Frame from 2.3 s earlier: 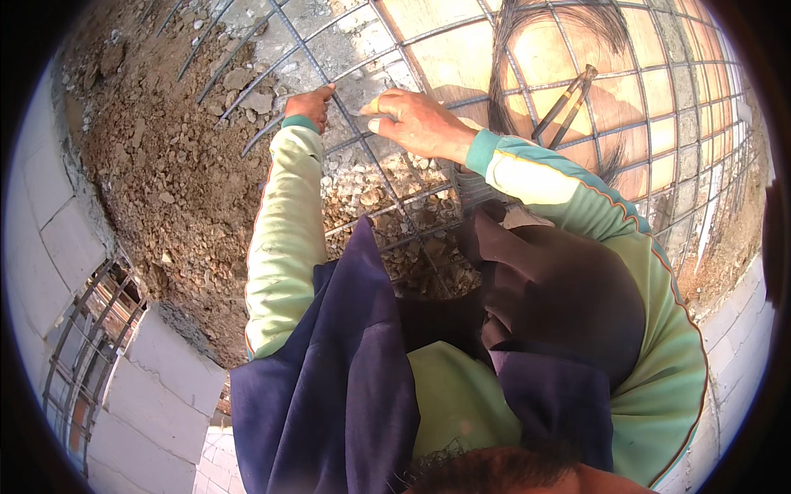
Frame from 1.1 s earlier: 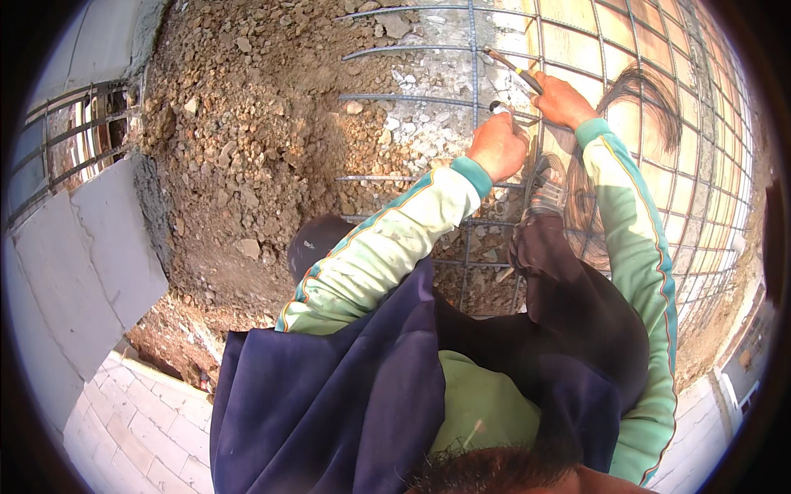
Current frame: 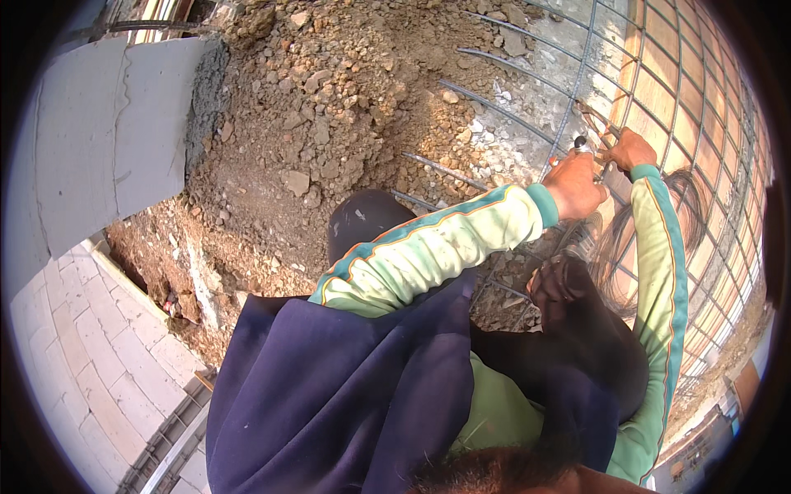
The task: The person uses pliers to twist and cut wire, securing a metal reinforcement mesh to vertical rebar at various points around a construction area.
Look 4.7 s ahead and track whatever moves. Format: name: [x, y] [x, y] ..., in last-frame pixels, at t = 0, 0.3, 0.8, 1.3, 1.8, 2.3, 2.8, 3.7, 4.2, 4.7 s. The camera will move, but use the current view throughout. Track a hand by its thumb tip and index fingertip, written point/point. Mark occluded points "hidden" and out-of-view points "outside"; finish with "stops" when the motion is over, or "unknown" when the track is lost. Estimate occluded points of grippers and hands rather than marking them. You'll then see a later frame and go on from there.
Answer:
metal pliers with dark handles: [598, 125] [589, 104] [599, 111] [600, 126] [601, 127] [595, 102] [599, 105] [598, 110] [592, 128] [607, 176]
left hand: [602, 191]/[583, 164] [397, 105]/[366, 74] [323, 158]/[288, 130] [326, 161]/[293, 130] [329, 164]/[296, 133] [326, 165]/[294, 133] [324, 166]/[292, 134] [322, 166]/[291, 134] [318, 167]/[289, 136] [324, 156]/[295, 127]
right hand: [610, 155]/[619, 150] [607, 110]/[613, 115] [623, 128]/[630, 120] [602, 153]/[611, 163] [618, 130]/[607, 144] [617, 114]/[623, 102] [621, 126]/[631, 118] [616, 122]/[625, 125] [594, 166]/[595, 159] [614, 212]/[610, 189]

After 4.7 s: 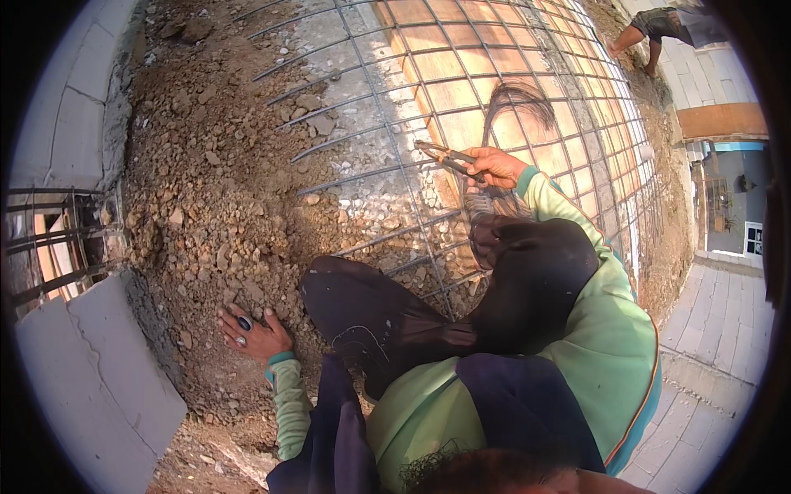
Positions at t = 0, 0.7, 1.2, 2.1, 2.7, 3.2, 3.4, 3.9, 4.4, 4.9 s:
metal pliers with dark handles: [445, 156] [503, 170] [541, 181] stops
thin strand of tie wire: hidden hidden hidden [442, 130] [399, 92] [366, 110] [373, 107] [367, 110] [376, 107] [371, 117]
left hand: [265, 309]/[230, 303] [264, 309]/[228, 305] [261, 313]/[224, 309] [389, 164]/[385, 164] [373, 151]/[357, 149] [358, 131]/[352, 135] [367, 114]/[365, 122] [358, 119]/[355, 124] [364, 115]/[368, 118] [358, 115]/[364, 118]
right hand: [470, 170]/[456, 160] [557, 188]/[559, 187] [552, 129]/[548, 118] [462, 124]/[452, 119] [414, 87]/[410, 88] [376, 99]/[375, 100] [380, 101]/[380, 99] [374, 102]/[375, 99] [388, 97]/[389, 98] [378, 114]/[379, 116]

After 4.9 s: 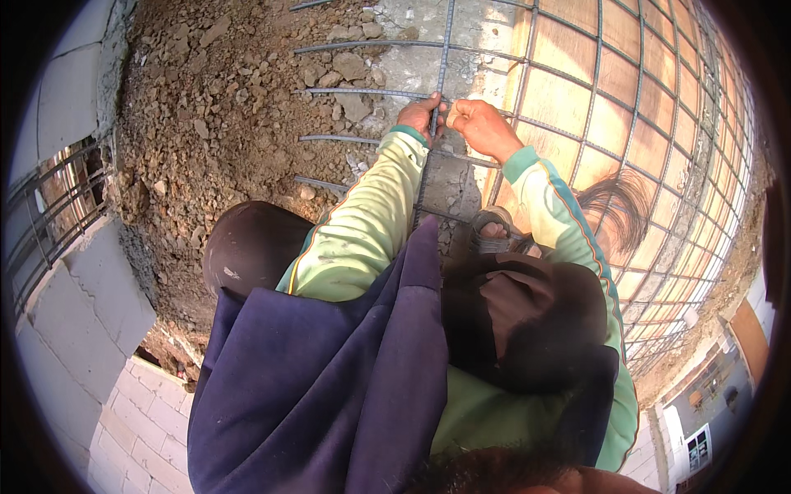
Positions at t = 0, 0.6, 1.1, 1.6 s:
left hand: [434, 94]/[440, 102] [430, 83]/[426, 94] [473, 118]/[475, 120] [428, 97]/[424, 94]
right hand: [450, 121]/[453, 120] [558, 336]/[559, 339] [549, 319]/[565, 303] [575, 323]/[580, 319]

